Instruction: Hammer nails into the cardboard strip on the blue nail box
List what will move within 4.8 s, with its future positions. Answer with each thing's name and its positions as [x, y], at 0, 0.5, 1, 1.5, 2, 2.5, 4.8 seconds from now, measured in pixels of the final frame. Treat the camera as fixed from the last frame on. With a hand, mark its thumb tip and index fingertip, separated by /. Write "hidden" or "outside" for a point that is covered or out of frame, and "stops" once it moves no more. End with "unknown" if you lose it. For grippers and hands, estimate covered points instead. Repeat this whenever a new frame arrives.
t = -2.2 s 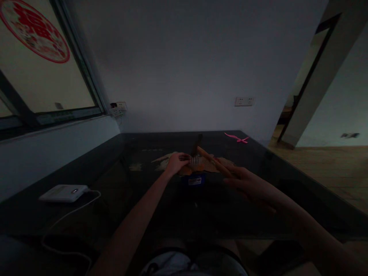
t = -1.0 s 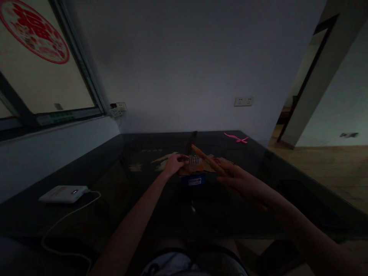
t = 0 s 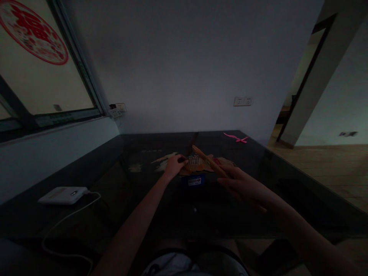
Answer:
wooden-handled hammer: [213, 163] [210, 165] [209, 166] [210, 162] [224, 162] [271, 185] [232, 174]
cardboard strip studded with nails: [205, 165] [204, 166] [203, 167] [204, 165] [205, 164] [238, 154] [238, 154]
blue nail box: [194, 180] [194, 180] [194, 180] [194, 180] [194, 180] [194, 180] [226, 166]
left hand: [186, 161]/[186, 160] [187, 162]/[186, 161] [186, 161]/[185, 159] [186, 161]/[185, 161] [184, 161]/[182, 152] [178, 181]/[176, 173] unknown
right hand: [217, 181]/[211, 169] [215, 182]/[208, 173] [214, 183]/[206, 175] [215, 180]/[208, 170] [238, 182]/[228, 177] [272, 220]/[264, 202] [233, 176]/[232, 174]

